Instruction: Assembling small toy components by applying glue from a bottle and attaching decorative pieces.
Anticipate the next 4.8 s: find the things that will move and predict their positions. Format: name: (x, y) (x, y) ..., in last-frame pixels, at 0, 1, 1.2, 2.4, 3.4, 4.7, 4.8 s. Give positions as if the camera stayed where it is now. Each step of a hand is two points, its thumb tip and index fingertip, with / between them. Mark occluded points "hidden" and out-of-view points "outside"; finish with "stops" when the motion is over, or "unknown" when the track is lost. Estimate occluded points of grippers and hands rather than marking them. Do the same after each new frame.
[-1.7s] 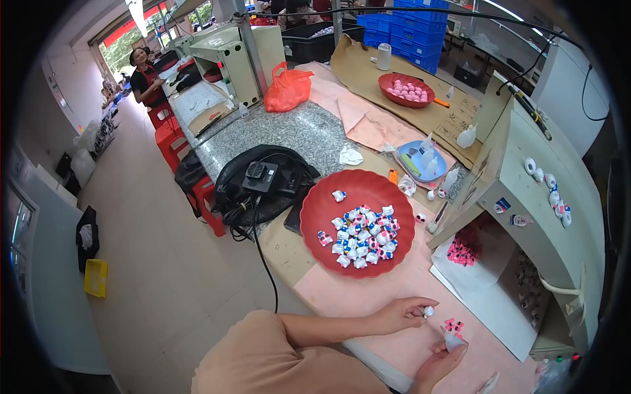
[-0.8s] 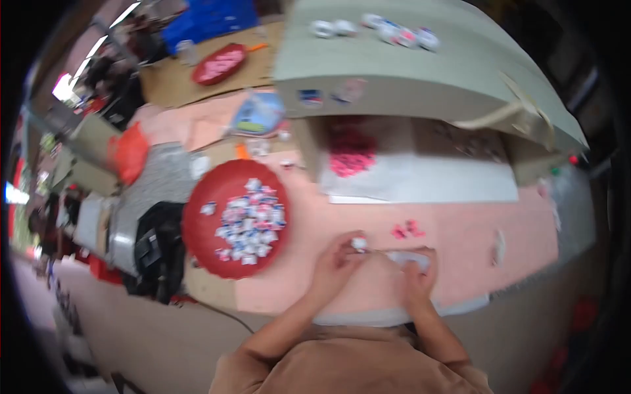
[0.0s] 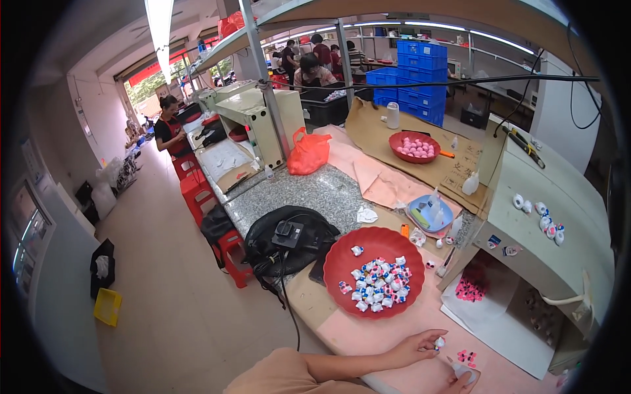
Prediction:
right hand: (467, 373)/(472, 368) (468, 374)/(472, 369) (466, 374)/(471, 369) (468, 375)/(468, 369) (469, 373)/(467, 368) (466, 375)/(466, 372) (458, 379)/(461, 376)

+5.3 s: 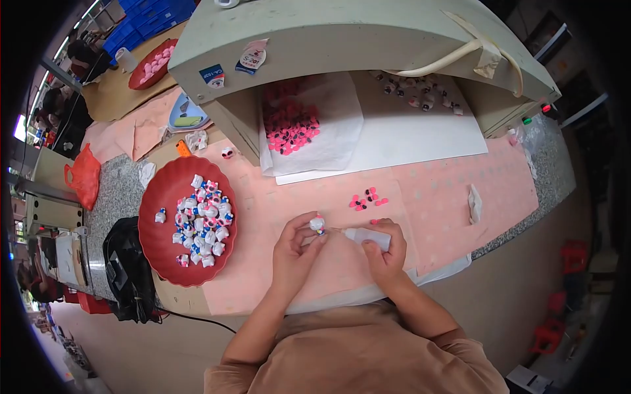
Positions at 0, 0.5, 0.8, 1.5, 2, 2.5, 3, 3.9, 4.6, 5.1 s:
translucent glue bottle: (370, 237) (365, 237) (364, 236) (363, 238) (364, 236) (366, 239) (367, 237) (371, 207) (356, 227) (357, 229)
right hand: (362, 238)/(372, 229) (356, 240)/(366, 231) (355, 239)/(365, 230) (353, 240)/(362, 231) (356, 238)/(364, 229) (356, 241)/(366, 231) (358, 238)/(368, 230) (369, 210)/(368, 199) (333, 234)/(335, 231) (334, 238)/(344, 229)

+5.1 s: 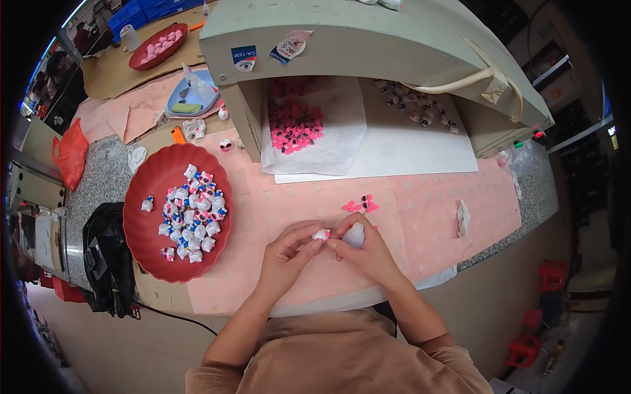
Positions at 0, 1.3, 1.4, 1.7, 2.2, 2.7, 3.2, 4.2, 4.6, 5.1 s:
translucent glue bottle: (354, 234) (405, 238) (408, 240) (420, 243) (444, 226) (443, 234) (438, 233) (452, 231) (452, 193) (442, 190)
bunch of white and blue toy figures: hidden hidden hidden hidden hidden hidden hidden (408, 134) (418, 145) (418, 145)
left hand: (316, 244)/(319, 224) outside outside outside (422, 154)/(408, 120) unknown
right hand: (331, 242)/(341, 233) (395, 232)/(388, 226) (397, 234)/(390, 228) (403, 235)/(399, 226) (429, 218)/(428, 209) (428, 226)/(429, 217) (423, 227)/(426, 216) (437, 218)/(442, 210) (447, 184)/(452, 174) (435, 183)/(437, 174)

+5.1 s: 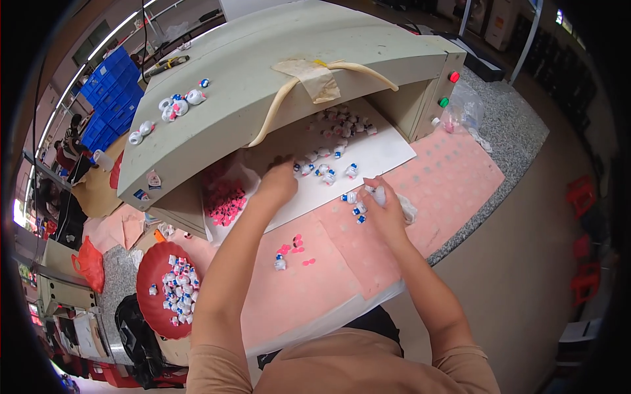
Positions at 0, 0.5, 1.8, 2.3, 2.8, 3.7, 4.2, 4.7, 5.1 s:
translucent glue bottle: (378, 196) (391, 216) (375, 251) (371, 253) (369, 255) (302, 292) (315, 273) (303, 285) (302, 285)
small white and blue toy figure: hidden hidden hidden hidden hidden (247, 285) (263, 278) (267, 278) (268, 279)
left hand: (288, 175)/(293, 158) (351, 231)/(351, 212) (231, 267)/(226, 251) outside (304, 257)/(309, 241) (242, 290)/(240, 274) (270, 286)/(262, 266) (275, 287)/(265, 265) (275, 287)/(266, 266)
right hand: (364, 193)/(367, 183) (376, 206)/(374, 197) (351, 249)/(352, 244) (351, 253)/(351, 248) (349, 253)/(350, 242) (293, 295)/(294, 280) (307, 280)/(310, 267) (294, 294)/(302, 276) (293, 294)/(300, 277)

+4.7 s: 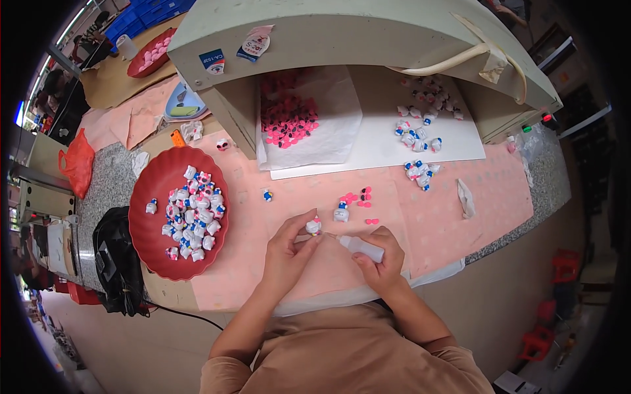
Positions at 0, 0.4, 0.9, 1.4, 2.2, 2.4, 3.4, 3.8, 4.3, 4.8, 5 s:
translucent glue bottle: (363, 248) (361, 247) (362, 246) (360, 248) (364, 247) (364, 247) (380, 227) (373, 235) (360, 235) (357, 241) (357, 241)
small white and blue toy figure: (314, 227) (315, 228) (316, 229) (317, 229) (316, 229) (316, 229) (311, 228) (322, 234) (325, 239) stops
tiny pink toy sunglasses: (372, 222) (372, 222) (372, 222) (372, 222) (372, 222) (372, 222) (350, 233) (340, 237) (329, 241) stops
left hand: (319, 239)/(316, 210) (320, 240)/(317, 212) (320, 240)/(317, 211) (320, 240)/(318, 212) (318, 241)/(314, 222) (318, 242)/(314, 222) (313, 242)/(311, 214) (322, 247)/(321, 219) (325, 252)/(327, 223) (324, 252)/(330, 228) (321, 250)/(327, 230)
right hand: (348, 255)/(366, 238) (345, 255)/(362, 238) (346, 254)/(363, 238) (345, 255)/(362, 238) (349, 253)/(365, 238) (348, 252)/(364, 238) (375, 225)/(377, 216) (348, 240)/(347, 237) (336, 245)/(343, 241) (335, 247)/(346, 230) (333, 248)/(340, 225)

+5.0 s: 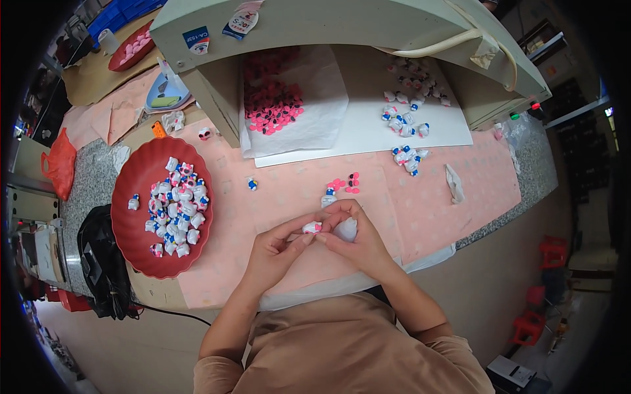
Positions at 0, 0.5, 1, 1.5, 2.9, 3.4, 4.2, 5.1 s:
translucent glue bottle: (346, 229) (345, 230) (346, 228) (353, 226) (399, 228) (370, 220) (356, 230) (359, 230)
small white and blue toy figure: (328, 198) (328, 198) (328, 198) (328, 198) hidden (300, 207) (306, 212) (308, 212)
left hand: (310, 239)/(315, 217) (308, 241)/(313, 221) (304, 238)/(311, 218) (297, 237)/(303, 219) (335, 214)/(341, 191) (304, 213)/(303, 189) (313, 223)/(309, 196) (315, 224)/(310, 194)
right hand: (321, 237)/(328, 212) (321, 238)/(321, 227) (319, 236)/(318, 223) (326, 236)/(322, 225) (379, 228)/(393, 212) (365, 223)/(369, 213) (341, 234)/(357, 222) (343, 234)/(357, 224)

